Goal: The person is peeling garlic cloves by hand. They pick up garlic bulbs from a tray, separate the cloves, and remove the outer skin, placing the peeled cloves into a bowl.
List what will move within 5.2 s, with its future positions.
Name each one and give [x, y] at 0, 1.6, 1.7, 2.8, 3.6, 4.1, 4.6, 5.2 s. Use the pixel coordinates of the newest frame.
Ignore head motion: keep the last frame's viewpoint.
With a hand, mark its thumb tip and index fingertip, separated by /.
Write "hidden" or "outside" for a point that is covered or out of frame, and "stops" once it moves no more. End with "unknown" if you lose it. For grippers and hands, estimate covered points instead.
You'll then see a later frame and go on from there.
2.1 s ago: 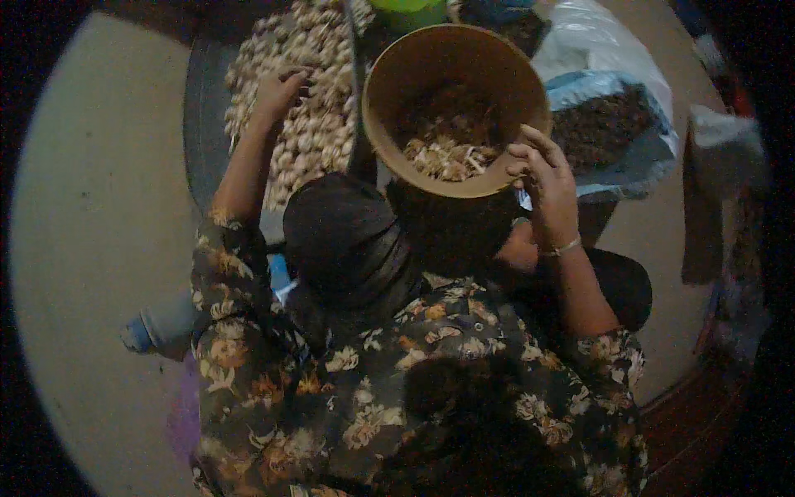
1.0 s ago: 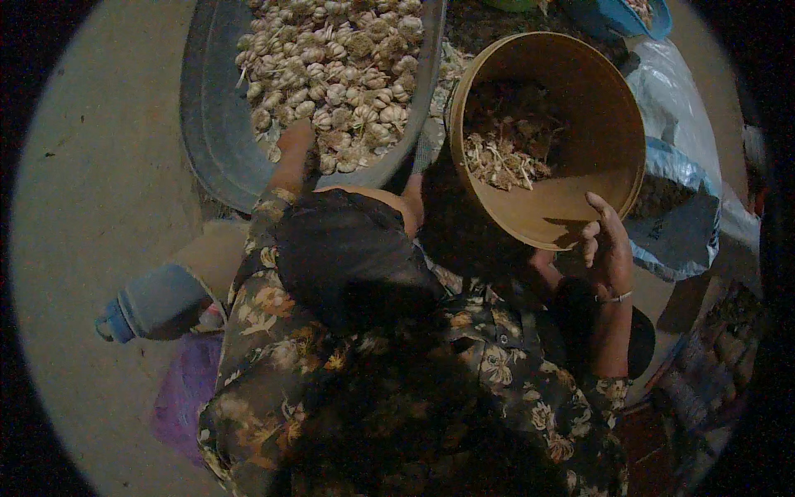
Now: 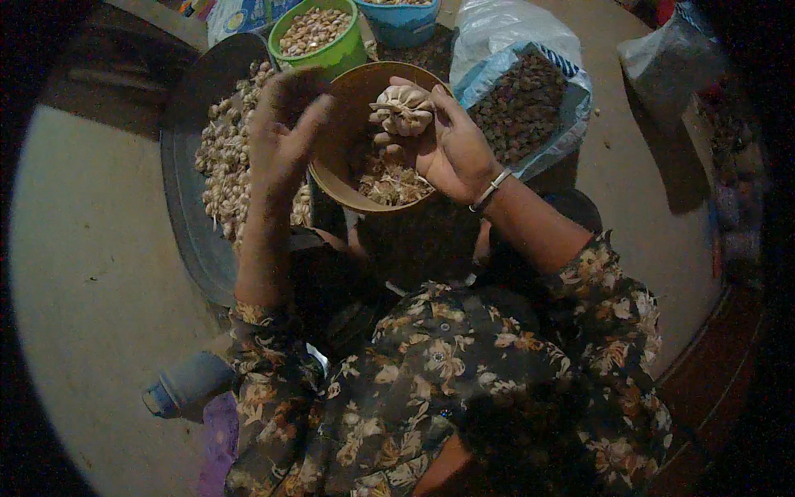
garlic bulb with stem: [402, 111] [406, 138] [406, 136] [416, 134] [414, 133] [406, 126] stops
left hand: [331, 99]/[316, 72] [423, 161]/[422, 99] [423, 160]/[421, 99] [421, 149]/[417, 98] [420, 150]/[416, 96] [410, 144]/[406, 96] [419, 149]/[411, 100] [397, 140]/[398, 101]
right hand: [436, 85]/[393, 83] [424, 115]/[411, 130] [425, 116]/[412, 129] [428, 112]/[422, 114] [426, 114]/[426, 117] [431, 110]/[422, 123] [424, 114]/[419, 124] [421, 133]/[418, 124]

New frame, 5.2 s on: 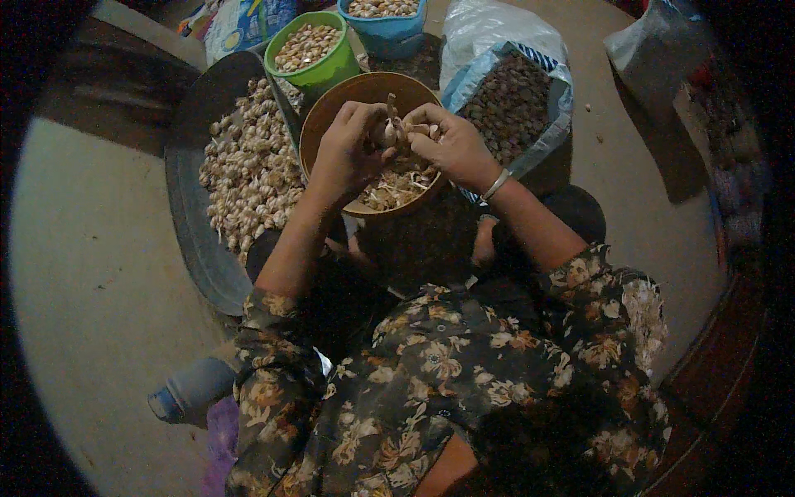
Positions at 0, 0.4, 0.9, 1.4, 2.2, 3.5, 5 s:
garlic bulb with stem: [390, 133] [375, 138] [392, 124] [402, 131] [416, 152] [378, 118] [413, 138]
left hand: [387, 147]/[385, 109] [378, 156]/[376, 115] [397, 145]/[386, 97] [405, 152]/[396, 110] [401, 168]/[424, 140] [385, 132]/[369, 98] [414, 137]/[406, 131]
right hand: [410, 138]/[407, 130] [435, 177]/[437, 172] [464, 100]/[459, 84] [417, 133]/[419, 116] [426, 143]/[418, 145] [417, 15]/[413, 22] [426, 111]/[405, 118]

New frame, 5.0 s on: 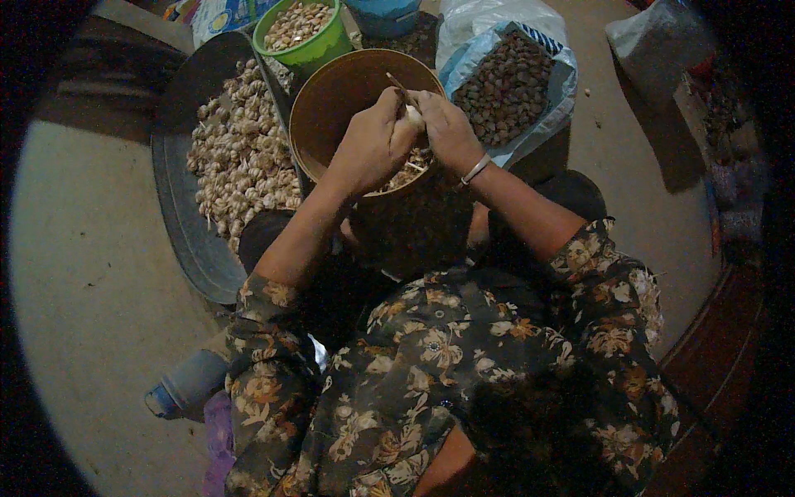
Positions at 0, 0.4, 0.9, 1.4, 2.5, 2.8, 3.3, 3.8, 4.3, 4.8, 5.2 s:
garlic bulb with stem: [411, 118] [398, 119] [360, 142] hidden hidden hidden hidden hidden hidden hidden hidden
garlic bulb with curved stem: hidden hidden hidden hidden hidden [253, 227] [376, 106] [400, 91] [385, 99] [390, 124] [398, 132]
left hand: [413, 116]/[404, 110] [413, 114]/[409, 110] [370, 130]/[370, 128] [343, 65]/[346, 57] [291, 266]/[287, 269] [256, 220]/[251, 224] [359, 126]/[358, 118] [374, 122]/[375, 58] [389, 130]/[390, 63] [392, 148]/[408, 82] [404, 144]/[415, 88]
right hand: [425, 90]/[402, 96] [426, 85]/[404, 84] [405, 122]/[413, 110] [397, 131]/[387, 130] [452, 130]/[443, 135] [437, 135]/[427, 140] [394, 99]/[375, 74] [422, 81]/[398, 69] [435, 79]/[424, 72] [413, 124]/[415, 100] [418, 131]/[415, 117]

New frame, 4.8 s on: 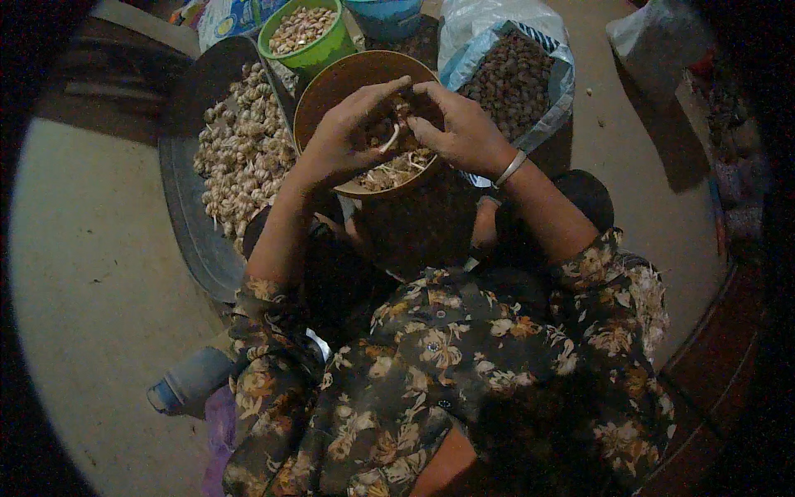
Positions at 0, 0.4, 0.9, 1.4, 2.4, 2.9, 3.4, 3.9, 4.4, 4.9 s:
garlic bulb with curved stem: [390, 124] [398, 131] [404, 108] [405, 120] [408, 122] [404, 110] [406, 111] [401, 112] [389, 95] [402, 98]
left hand: [393, 147]/[406, 81] [405, 143]/[414, 88] [416, 136]/[411, 83] [415, 137]/[415, 88] [419, 137]/[419, 90] [406, 127]/[404, 83] [409, 130]/[410, 90] [399, 123]/[398, 92] [403, 107]/[386, 81] [411, 117]/[396, 84]
right hand: [413, 124]/[415, 100] [418, 131]/[416, 117] [425, 91]/[410, 92] [420, 102]/[413, 110] [422, 109]/[418, 109] [427, 98]/[418, 104] [424, 107]/[419, 106] [416, 117]/[418, 111] [489, 90]/[493, 62] [426, 106]/[429, 94]

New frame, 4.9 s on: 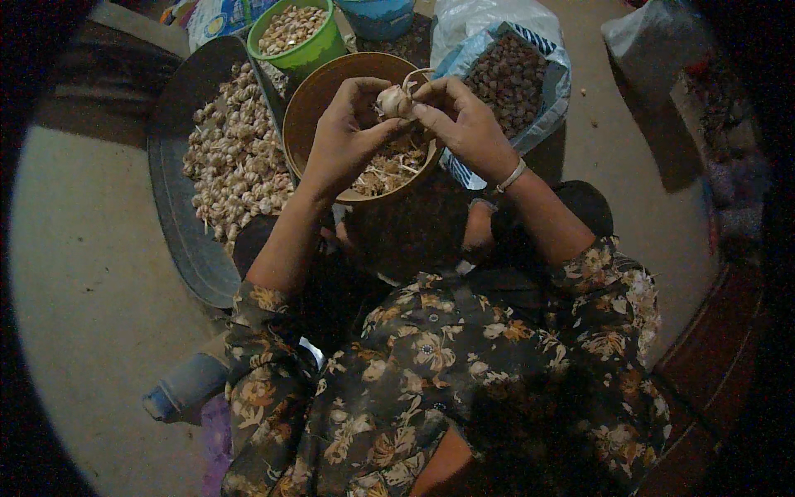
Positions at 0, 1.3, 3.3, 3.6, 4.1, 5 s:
garlic bulb with curved stem: [394, 102] [410, 138] [405, 136] [409, 127] [417, 110] [393, 115]
left hand: [403, 121]/[388, 88] [397, 154]/[422, 119] [399, 145]/[398, 125] [392, 123]/[397, 119] [401, 113]/[399, 102] [398, 108]/[401, 112]
right hand: [418, 110]/[421, 98] [414, 132]/[412, 125] [398, 123]/[394, 124] [419, 99]/[398, 121] [429, 85]/[405, 98] [415, 93]/[398, 90]

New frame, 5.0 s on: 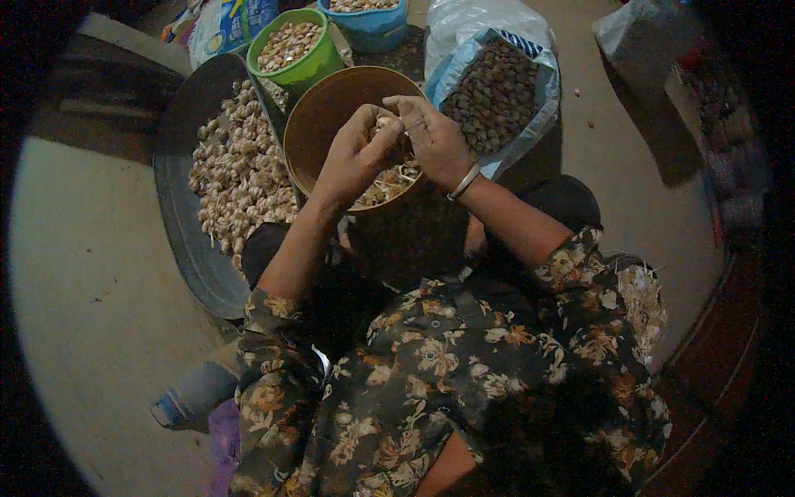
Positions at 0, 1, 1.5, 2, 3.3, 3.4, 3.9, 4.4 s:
large garlic bulb: hidden hidden hidden hidden [373, 100] [377, 99] [372, 112] [380, 123]
left hand: [392, 119]/[396, 123] [304, 87]/[307, 80] [250, 246]/[250, 244] [284, 246]/[279, 243] [328, 119]/[315, 84] [368, 133]/[343, 82] [375, 137]/[361, 82] [375, 150]/[379, 90]
right hand: [409, 104]/[394, 102] [384, 207]/[371, 180] [402, 166]/[389, 153] [405, 152]/[393, 140] [384, 119]/[383, 85] [384, 118]/[385, 88] [400, 98]/[389, 86] [387, 126]/[388, 110]

